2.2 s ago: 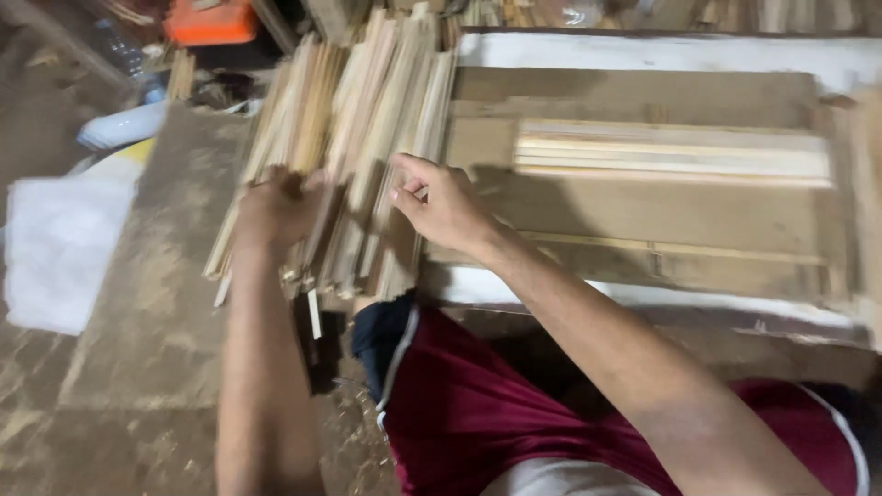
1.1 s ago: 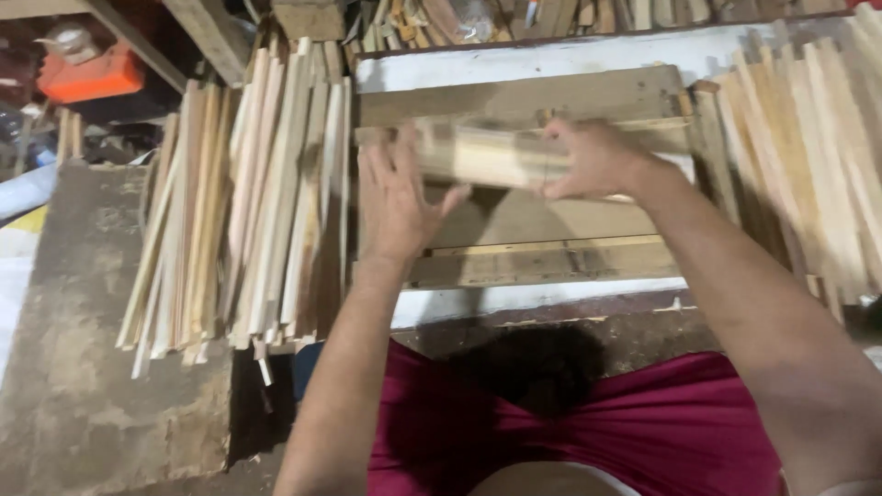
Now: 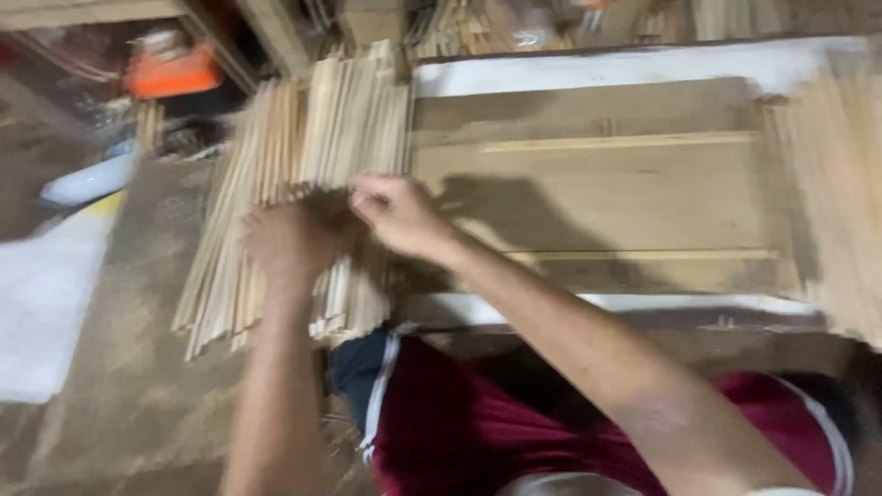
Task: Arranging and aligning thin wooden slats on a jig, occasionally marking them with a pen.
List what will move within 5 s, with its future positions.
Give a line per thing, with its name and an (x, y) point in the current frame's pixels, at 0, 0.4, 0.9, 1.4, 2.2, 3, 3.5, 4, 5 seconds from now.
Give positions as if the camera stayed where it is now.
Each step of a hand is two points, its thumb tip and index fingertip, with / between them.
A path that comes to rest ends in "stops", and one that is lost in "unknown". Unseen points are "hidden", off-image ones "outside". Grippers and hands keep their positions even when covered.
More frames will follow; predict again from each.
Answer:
pale wooden slat: hidden hidden (825, 234) (868, 191) (604, 268) (625, 273) (609, 275) stops
pinkish wooden slat: hidden hidden hidden hidden hidden (862, 243) (767, 173) (589, 245) (612, 267)
left hand: (340, 225)/(289, 197) (485, 183)/(453, 141) (757, 251)/(737, 205) (787, 250)/(767, 199) (536, 252)/(521, 256) (733, 285)/(707, 286) (654, 215)/(627, 188) (487, 238)/(483, 238) (511, 268)/(507, 254)
right hand: (360, 199)/(353, 186) (807, 212)/(797, 201) outside outside (721, 279)/(723, 277) (878, 278)/outside (880, 260)/(875, 241) (691, 258)/(688, 249) (704, 264)/(694, 263)

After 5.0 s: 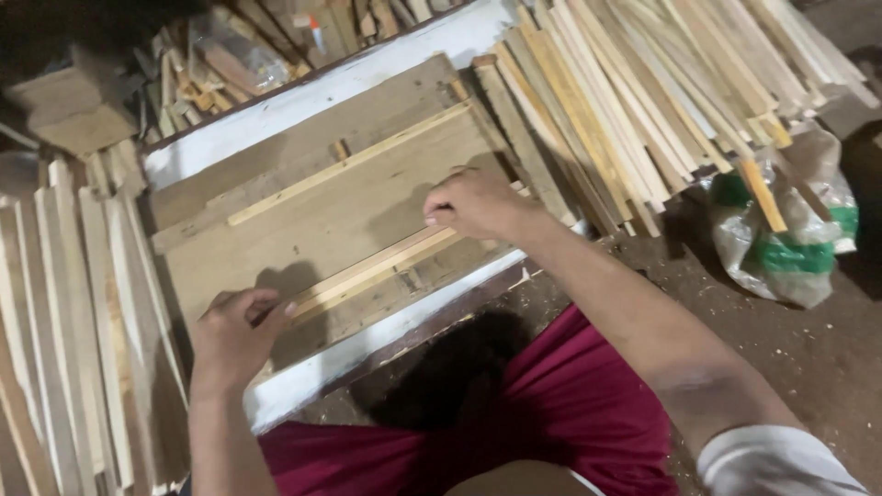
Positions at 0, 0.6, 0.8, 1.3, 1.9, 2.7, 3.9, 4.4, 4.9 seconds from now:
pale wooden slat: hidden hidden hidden (550, 150) (510, 93) (387, 243) stops
cream wooden slat: hidden hidden hidden hidden hidden hidden (439, 125) (375, 233) (381, 237)
left hand: (278, 310)/(272, 298) (279, 310)/(275, 305) (287, 305)/(280, 303) (399, 243)/(374, 232) (333, 230)/(311, 211) (284, 280)/(277, 292) (305, 204)/(272, 177) (254, 270)/(256, 278) (395, 230)/(386, 235)
right hand: (435, 219)/(434, 220) (433, 219)/(438, 230) (481, 191)/(475, 193) (574, 175)/(589, 173) (553, 147)/(544, 133) (438, 213)/(437, 211) (487, 150)/(484, 143) (401, 212)/(401, 208) (556, 139)/(560, 135)

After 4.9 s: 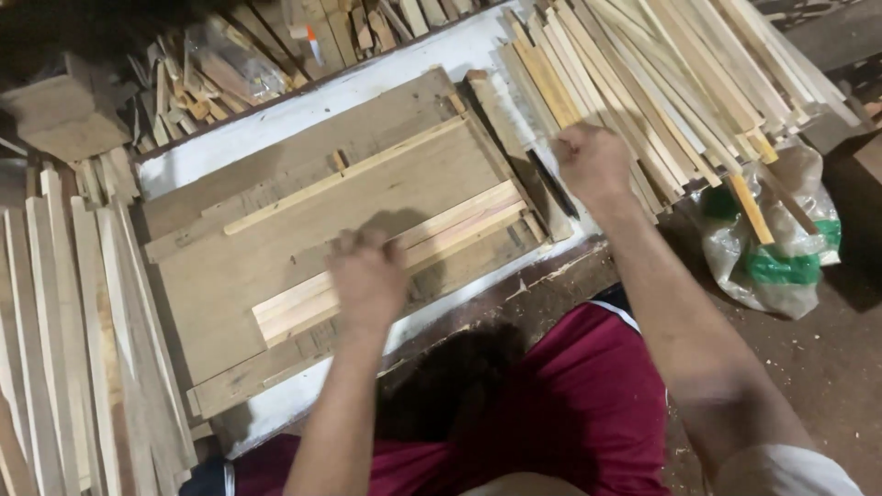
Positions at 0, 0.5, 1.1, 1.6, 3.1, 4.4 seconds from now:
cream wooden slat: hidden (547, 138) (375, 204) (366, 245) stops
yellow wooden slat: hidden hidden (538, 138) (538, 138) (468, 106) (364, 232)
left hand: (395, 242)/(385, 246) (469, 224)/(454, 210) (261, 229)/(227, 217) (239, 280)/(254, 298) (401, 199)/(382, 181) (456, 203)/(445, 198)
right hand: (552, 151)/(556, 147) (580, 177)/(595, 176) (427, 201)/(419, 194) (397, 223)/(402, 220) (531, 145)/(528, 137) (590, 163)/(601, 159)

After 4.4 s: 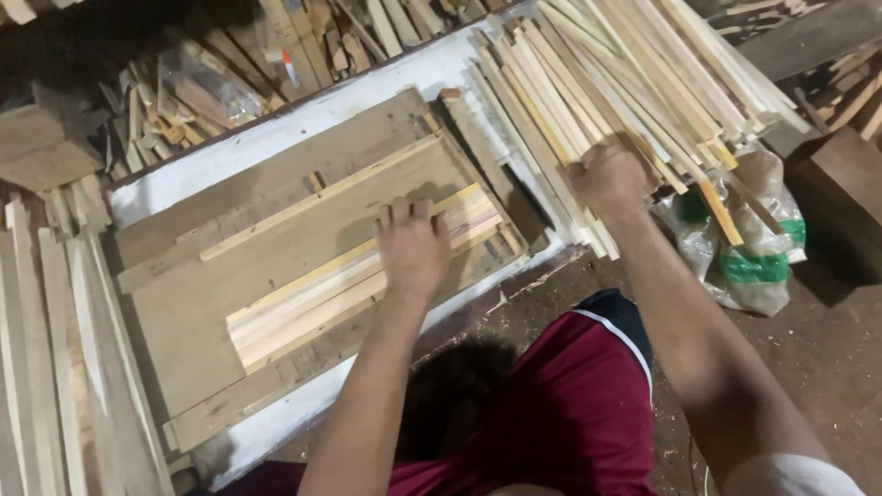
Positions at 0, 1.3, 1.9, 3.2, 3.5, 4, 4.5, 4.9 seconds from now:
whitish wooden slat: (544, 163) (317, 252) (338, 243) (349, 250) stops
yellow wooden slat: hidden hidden hidden (352, 208) (345, 234) (341, 243) stops
tan wooden slat: hidden hidden hidden hidden hidden hidden (541, 160) (438, 138)
left hand: (441, 219)/(430, 214) (175, 311)/(180, 311) (244, 297)/(240, 296) (229, 264)/(180, 249) (205, 293)/(208, 287) (299, 274)/(291, 272) (446, 212)/(433, 196) (424, 221)/(411, 197)
right hand: (574, 173)/(584, 168) (350, 243)/(350, 233) (392, 218)/(394, 209) (373, 217)/(368, 201) (346, 236)/(349, 227) (427, 184)/(423, 178) (567, 179)/(574, 180) (505, 172)/(500, 163)

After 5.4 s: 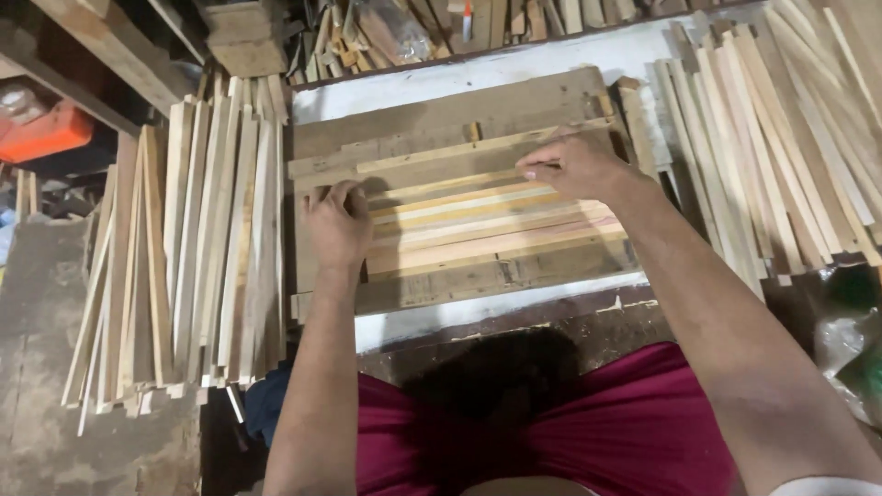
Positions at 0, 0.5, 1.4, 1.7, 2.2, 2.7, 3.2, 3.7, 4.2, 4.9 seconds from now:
whitish wooden slat: hidden hidden (698, 180) (697, 171) (502, 153) (473, 184) (482, 185) stops
whitish wooden slat: hidden hidden hidden hidden hidden hidden hidden (699, 180) (608, 107) (481, 181)
left hand: (357, 192)/(358, 189) (404, 196)/(391, 196) (602, 190)/(590, 168) (599, 192)/(586, 170) (420, 169)/(387, 138) (385, 191)/(382, 193) (563, 184)/(553, 174) (574, 183)/(558, 176) (542, 170)/(529, 137) (406, 183)/(403, 183)
right hand: (526, 175)/(527, 166) (564, 167)/(562, 159) (705, 213)/(728, 216) (729, 201)/(733, 204) (551, 160)/(548, 149) (525, 169)/(529, 165) (712, 215)/(737, 210) (716, 219)/(736, 226) (682, 154)/(681, 147) (551, 164)/(550, 158)

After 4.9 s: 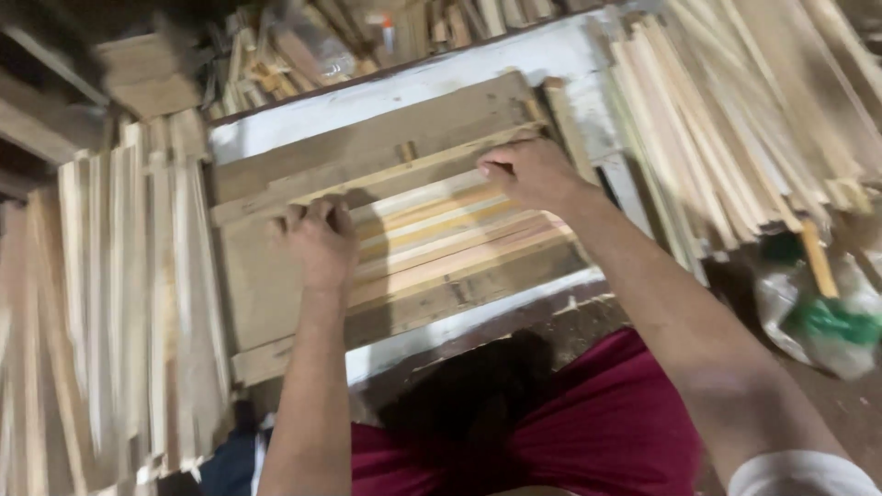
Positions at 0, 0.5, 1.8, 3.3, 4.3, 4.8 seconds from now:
greenish pale wooden slat: (655, 179) (658, 172) (402, 188) (422, 182) stops
pale wooden slat: hidden hidden (657, 166) (591, 110) (410, 177) (431, 170)
left hand: (343, 210)/(340, 210) (510, 178)/(499, 168) (296, 214)/(296, 218) (498, 174)/(481, 143) (333, 205)/(330, 196) (411, 197)/(407, 184)
right hand: (486, 171)/(485, 164) (655, 194)/(675, 198) (429, 176)/(431, 175) (605, 139)/(610, 130) (462, 165)/(465, 161) (593, 135)/(595, 140)

